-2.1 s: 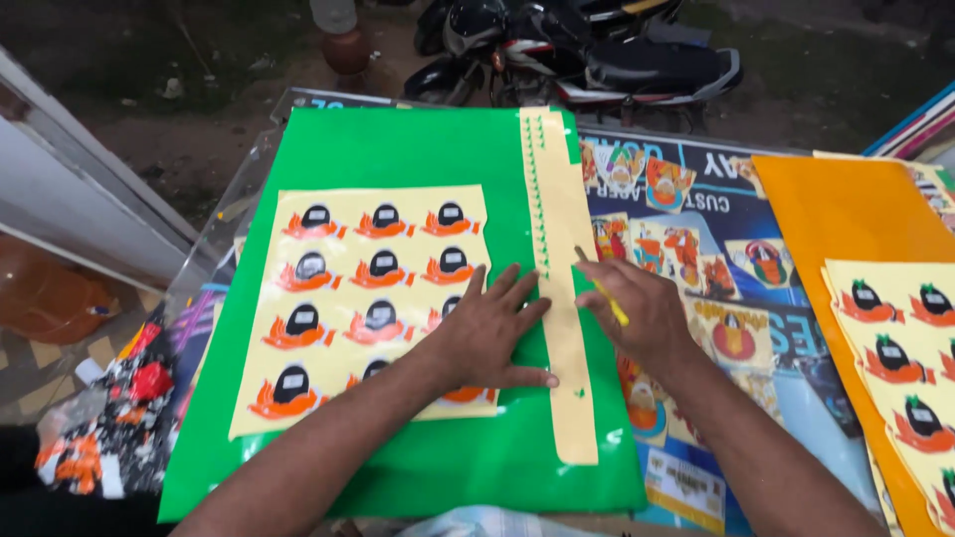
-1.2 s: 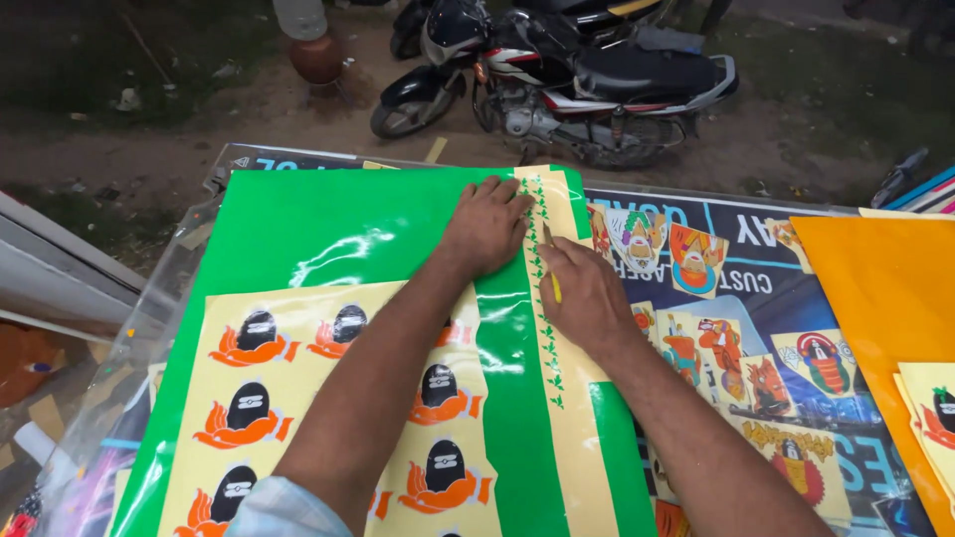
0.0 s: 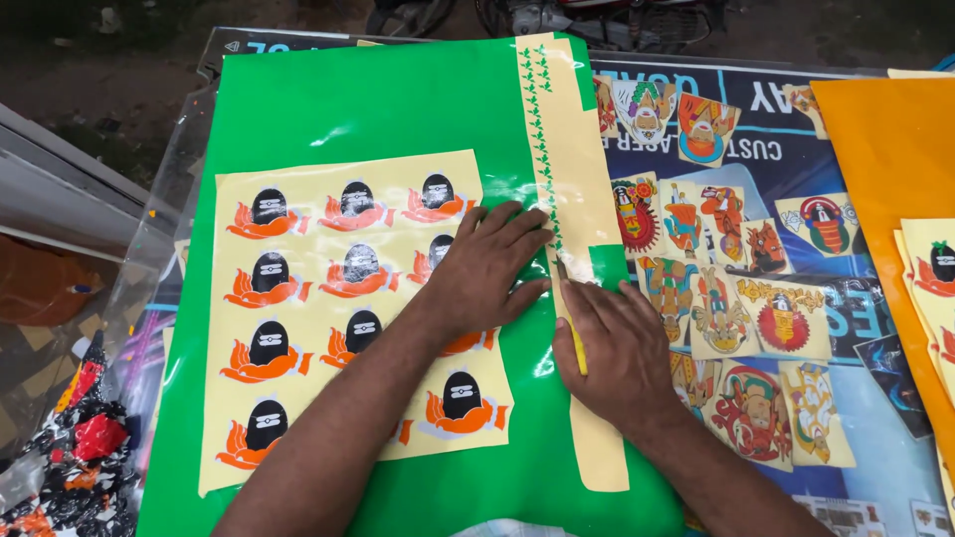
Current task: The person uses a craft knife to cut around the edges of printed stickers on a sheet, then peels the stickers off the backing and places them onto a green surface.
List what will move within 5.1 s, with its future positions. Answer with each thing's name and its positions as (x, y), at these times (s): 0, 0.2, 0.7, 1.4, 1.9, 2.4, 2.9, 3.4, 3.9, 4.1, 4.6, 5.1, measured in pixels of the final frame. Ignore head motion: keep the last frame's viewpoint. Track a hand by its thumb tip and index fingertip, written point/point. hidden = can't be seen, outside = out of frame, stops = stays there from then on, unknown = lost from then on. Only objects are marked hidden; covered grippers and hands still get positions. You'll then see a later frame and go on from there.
yellow craft knife: (571, 318) (571, 316) (573, 314) (570, 316) (571, 315) (572, 318) (568, 319) (567, 316) (582, 354) (564, 414) (546, 417) (550, 399)
small green leaf sticker: (558, 248) (558, 248) (558, 248) (558, 248) (558, 248) (565, 257) (561, 258) (556, 256) (541, 292) (517, 318) (465, 377) (467, 377)
left hand: (540, 289)/(547, 232) (541, 288)/(546, 232) (540, 291)/(546, 233) (541, 292)/(554, 236) (543, 290)/(557, 246) (526, 262)/(543, 206) (517, 260)/(533, 217) (518, 270)/(530, 230) (418, 379)/(401, 311) (435, 450)/(391, 369) (469, 427)/(421, 368) (450, 439)/(423, 383)
right hand: (564, 322)/(567, 283) (563, 321)/(568, 282) (563, 317)/(569, 281) (562, 318)/(568, 280) (561, 317)/(560, 284) (559, 322)/(562, 285) (557, 330)/(560, 285) (556, 332)/(556, 286) (566, 367)/(559, 335) (559, 426)/(551, 404) (551, 435)/(530, 409) (562, 418)/(537, 400)

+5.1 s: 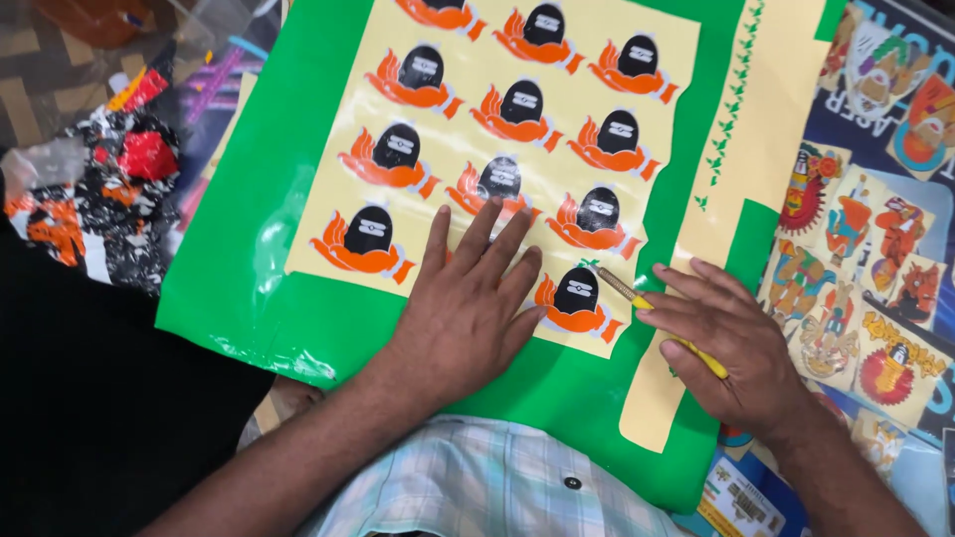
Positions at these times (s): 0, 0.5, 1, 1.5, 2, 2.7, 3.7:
yellow craft knife: (660, 319) (653, 326) (648, 316) (649, 316) (651, 314) (664, 269) (656, 246)
small green leaf sticker: (589, 264) (577, 280) (576, 263) (576, 262) (578, 260) (583, 213) (582, 191)
left hand: (540, 318)/(529, 253) (542, 318)/(526, 251) (540, 311)/(534, 255) (541, 305)/(535, 252) (543, 305)/(535, 250) (543, 253)/(546, 195) (559, 236)/(550, 179)
right hand: (663, 342)/(645, 315) (660, 344)/(639, 317) (653, 333)/(635, 302) (653, 336)/(636, 304) (655, 334)/(637, 299) (670, 295)/(647, 254) (660, 269)/(643, 230)

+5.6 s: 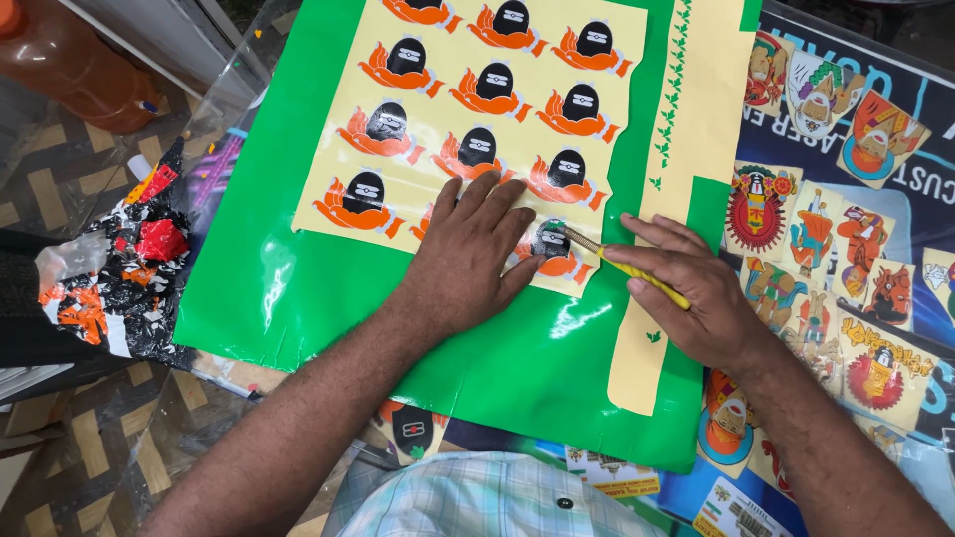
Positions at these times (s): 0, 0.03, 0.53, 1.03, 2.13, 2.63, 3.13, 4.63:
yellow craft knife: (625, 267) (625, 267) (623, 262) (623, 261) (621, 258) (622, 257) (623, 257) (607, 280)
left hand: (535, 262)/(521, 212) (535, 263)/(521, 213) (535, 261)/(523, 212) (535, 262)/(523, 212) (534, 262)/(541, 219) (531, 262)/(535, 218) (533, 262)/(535, 212) (532, 272)/(536, 227)
right hand: (633, 288)/(610, 256) (632, 287)/(610, 255) (628, 283)/(609, 249) (628, 282)/(609, 248) (627, 278)/(606, 246) (626, 277)/(606, 246) (626, 278)/(608, 247) (612, 304)/(590, 282)

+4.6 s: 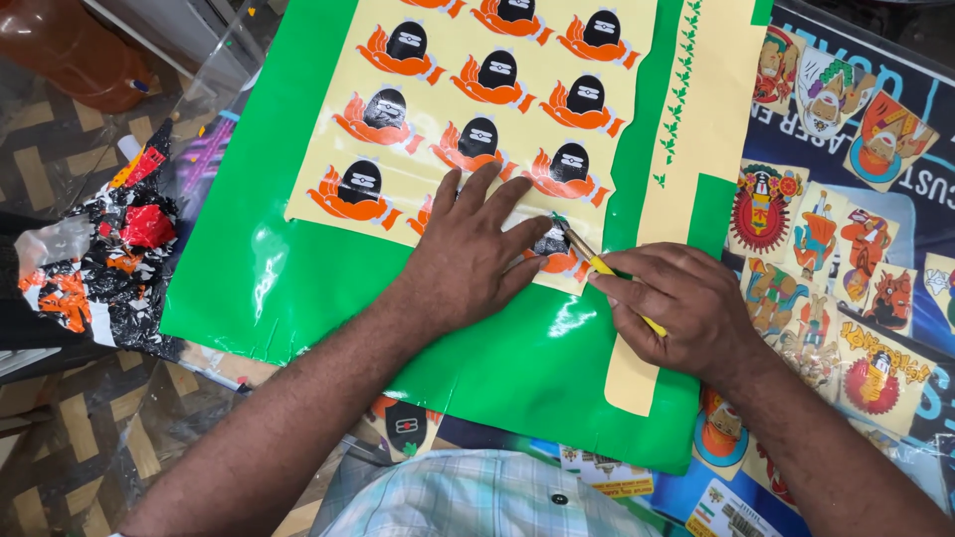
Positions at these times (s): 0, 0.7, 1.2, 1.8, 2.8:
right hand: (617, 303)/(597, 280) (617, 297)/(597, 274) (616, 296)/(600, 271) (617, 291)/(602, 266) (625, 282)/(612, 261)

